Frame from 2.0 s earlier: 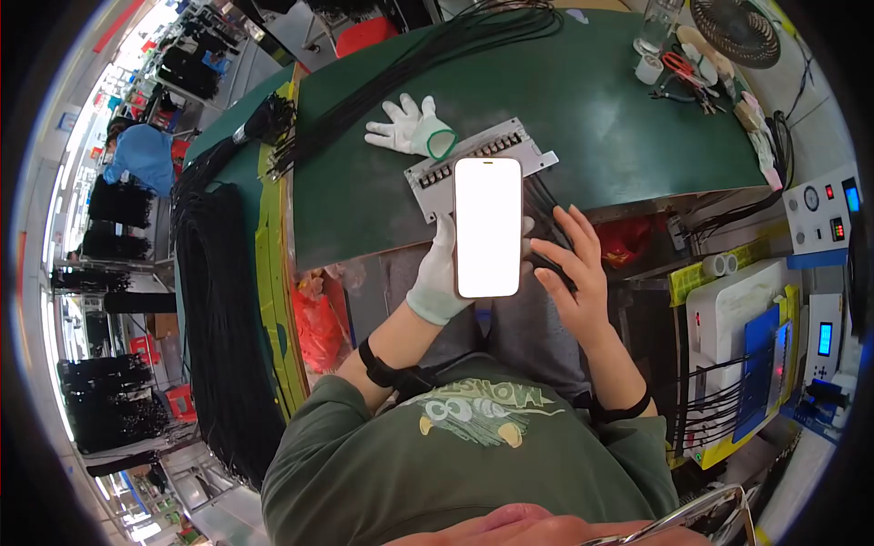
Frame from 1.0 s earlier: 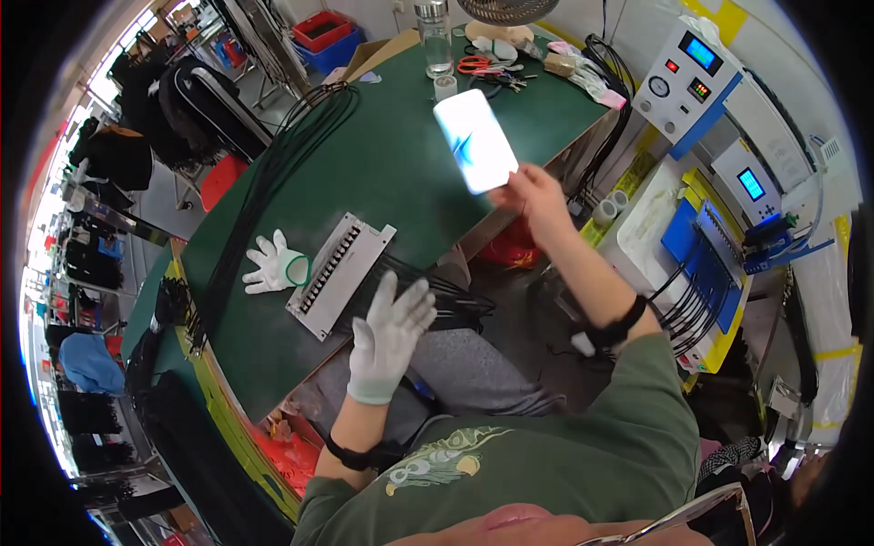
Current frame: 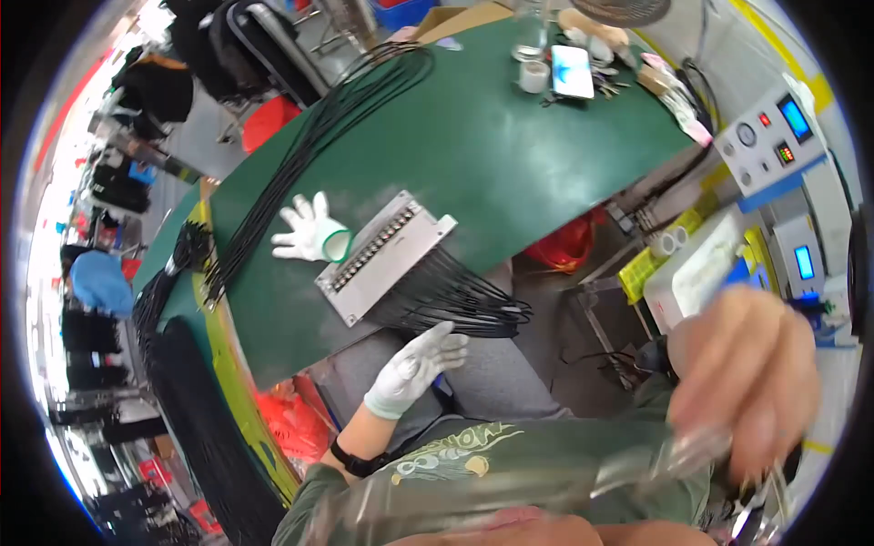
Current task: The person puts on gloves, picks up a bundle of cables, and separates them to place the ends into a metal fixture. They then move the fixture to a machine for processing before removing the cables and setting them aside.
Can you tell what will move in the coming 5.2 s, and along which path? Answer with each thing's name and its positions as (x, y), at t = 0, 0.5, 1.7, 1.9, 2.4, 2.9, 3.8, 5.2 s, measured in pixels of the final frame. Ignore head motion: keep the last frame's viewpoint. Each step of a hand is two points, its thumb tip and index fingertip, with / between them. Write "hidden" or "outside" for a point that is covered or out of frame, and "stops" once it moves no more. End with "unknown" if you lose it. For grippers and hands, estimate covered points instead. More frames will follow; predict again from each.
left hand: (415, 362)/(454, 325) (381, 368)/(410, 324) (426, 308)/(423, 288) (437, 314)/(435, 303) (497, 378)/(492, 370) (507, 398)/(508, 397) (496, 373)/(492, 361) (472, 386)/(471, 381)
right hand: (733, 420)/(740, 438) (637, 120)/(633, 121) (478, 393)/(462, 363) (477, 381)/(470, 369) (487, 338)/(474, 333) (506, 281)/(462, 284) (547, 274)/(521, 234) (461, 272)/(451, 250)

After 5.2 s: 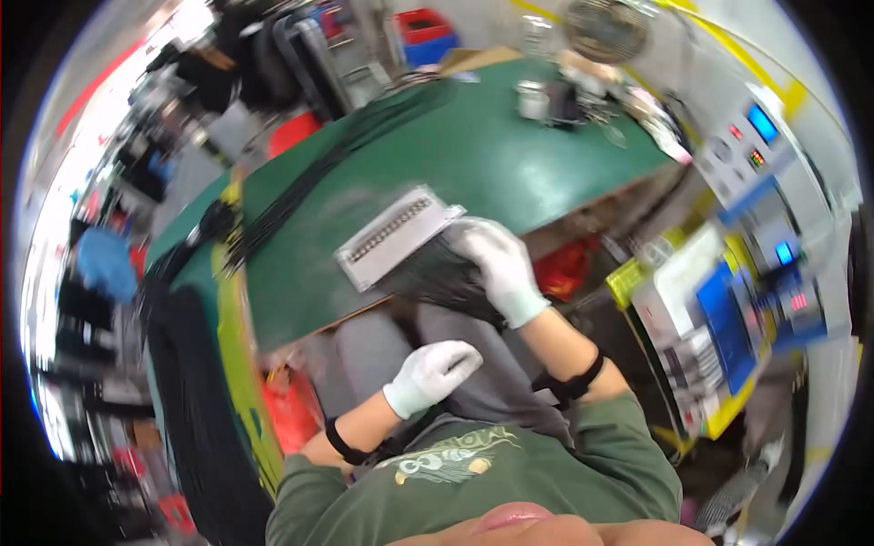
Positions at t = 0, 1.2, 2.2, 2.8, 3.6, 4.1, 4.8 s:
bundle of black cables: hidden hidden hidden (151, 343) (172, 322) (177, 316) (183, 435)
left hand: (464, 357)/(464, 355) (161, 328)/(163, 334) (156, 335)/(163, 337) (153, 331)/(159, 337) (191, 299)/(175, 305) (181, 308)/(174, 311) (210, 396)/(217, 397)
right hand: (458, 245)/(450, 228) (483, 206)/(487, 186) unknown

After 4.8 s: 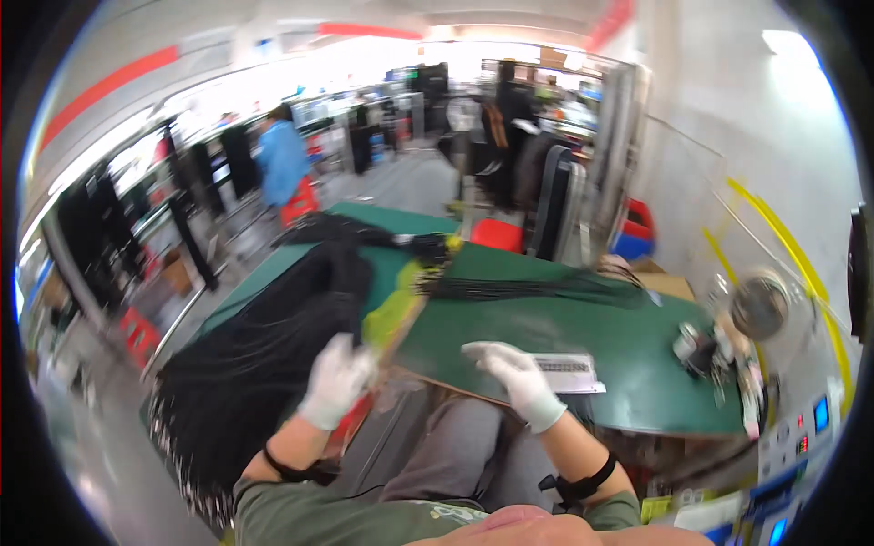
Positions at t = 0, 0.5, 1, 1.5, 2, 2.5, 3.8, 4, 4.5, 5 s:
bundle of black cables: (307, 341) (310, 336) (332, 350) (342, 361) (349, 368) (487, 368) (644, 385) (646, 387) (642, 379) (642, 379)
left hand: (369, 349)/(368, 354) (363, 405)/(355, 385) (258, 354)/(266, 342) (191, 349)/(197, 340) (192, 339)/(194, 333) (322, 317)/(329, 312) (526, 354)/(534, 330) (504, 385)/(504, 356) (513, 398)/(508, 360) (513, 397)/(513, 356)
right hand: (489, 356)/(474, 349) (402, 354)/(381, 358) (471, 362)/(454, 376) (540, 312)/(523, 323) (544, 341)/(532, 323) (647, 375)/(647, 360) (603, 361)/(606, 356) (604, 363)/(608, 357) (599, 385)/(605, 397) (606, 370)/(599, 378)

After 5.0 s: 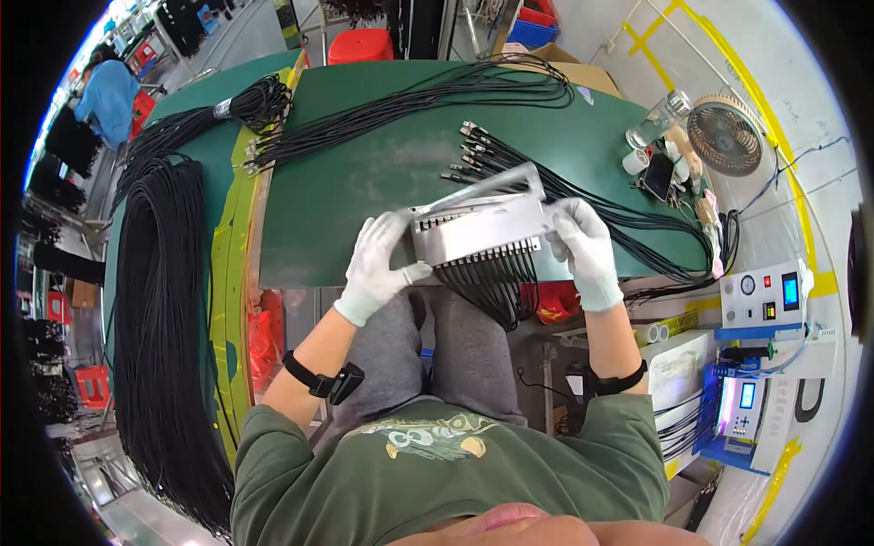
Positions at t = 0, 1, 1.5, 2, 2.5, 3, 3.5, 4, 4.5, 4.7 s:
metal cable fixture: (481, 227) (466, 233) (456, 232) (463, 230) (463, 230) (463, 230) (462, 226) (428, 229) (425, 219) (424, 221)
bundle of black cables: (494, 285) (479, 292) (457, 310) (489, 343) (420, 219) (406, 109) stops
bundle of black cables: (601, 212) (601, 212) (601, 212) (601, 212) (601, 212) (601, 212) (590, 217) (602, 209) (568, 237) (579, 237)
left hand: (428, 270)/(410, 212) (398, 273)/(397, 215) (390, 270)/(390, 216) (466, 356)/(490, 298) (232, 171)/(255, 171) (289, 191)/(292, 192) (371, 232)/(369, 214) (362, 271)/(362, 241) (388, 266)/(370, 217) (439, 221)/(447, 186)
right hand: (553, 218)/(542, 223) (462, 312)/(458, 295) (448, 349)/(444, 357) (482, 377)/(475, 380) (586, 246)/(582, 231) (527, 177)/(532, 122) (552, 204)/(554, 191) (550, 187)/(550, 172) (507, 223)/(495, 206) (495, 225)/(486, 212)

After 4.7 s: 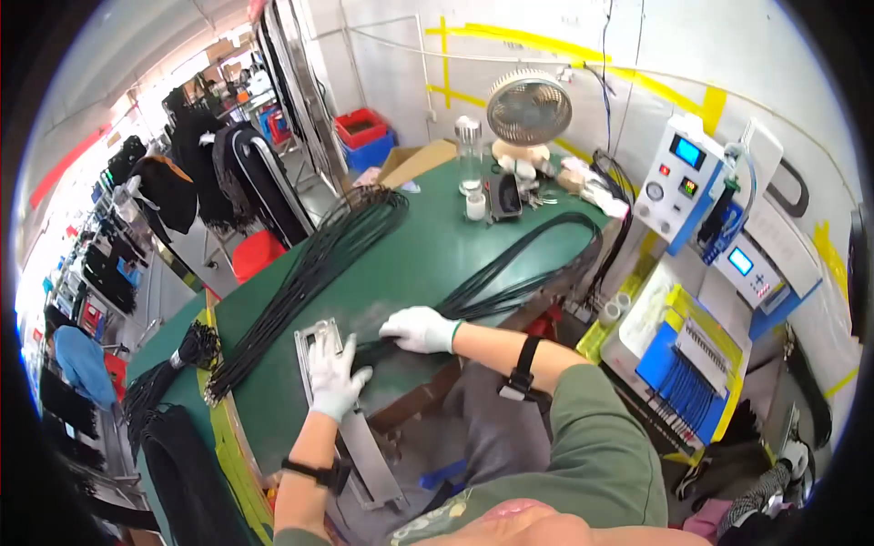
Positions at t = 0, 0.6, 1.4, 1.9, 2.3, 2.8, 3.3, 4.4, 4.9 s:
bundle of black cables: (457, 307) (456, 289) (433, 308) (423, 308) stops
left hand: (358, 366)/(345, 339) (361, 365)/(348, 333) (353, 414)/(320, 398) (337, 398)/(330, 395) (337, 405)/(335, 404) (330, 402)/(323, 395) (333, 402)/(325, 393) (334, 399)/(328, 398) (328, 400)/(323, 390)
right hand: (402, 342)/(389, 337) (518, 255)/(503, 229) (370, 339)/(368, 320) (377, 366)/(375, 357) (369, 388)/(362, 378) (377, 381)/(374, 376) (377, 381)/(373, 375) (367, 382)/(365, 376) (378, 373)/(378, 368)

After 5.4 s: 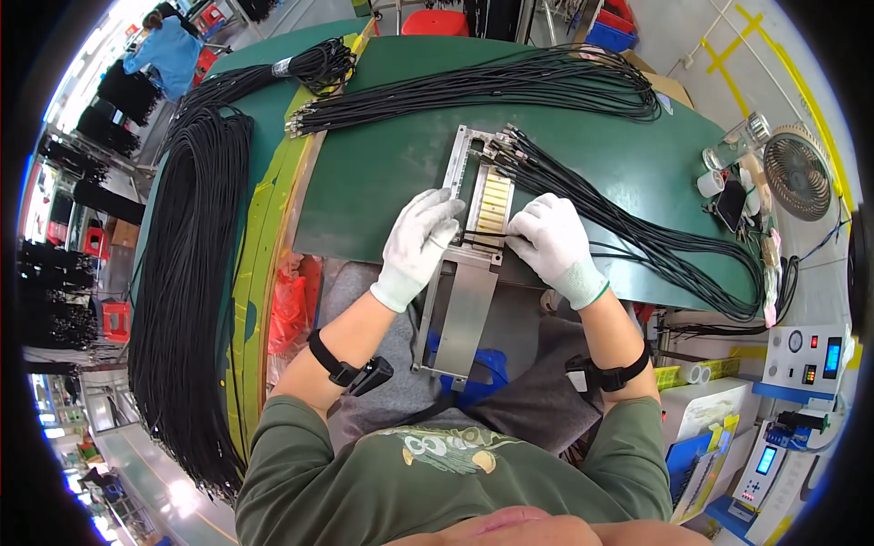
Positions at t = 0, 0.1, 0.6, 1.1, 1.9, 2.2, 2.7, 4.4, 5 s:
left hand: (466, 242)/(466, 208) (467, 242)/(465, 208) (478, 248)/(478, 226) (467, 227)/(462, 221) (443, 213)/(438, 208) (437, 212)/(438, 202) (484, 244)/(485, 222) (447, 206)/(444, 198) (478, 236)/(480, 218)
right hand: (511, 241)/(517, 234) (511, 241)/(517, 233) (541, 200)/(546, 196) (489, 238)/(491, 224) (514, 234)/(518, 228) (523, 230)/(527, 226) (521, 224)/(524, 219) (525, 223)/(529, 219) (526, 199)/(531, 193)

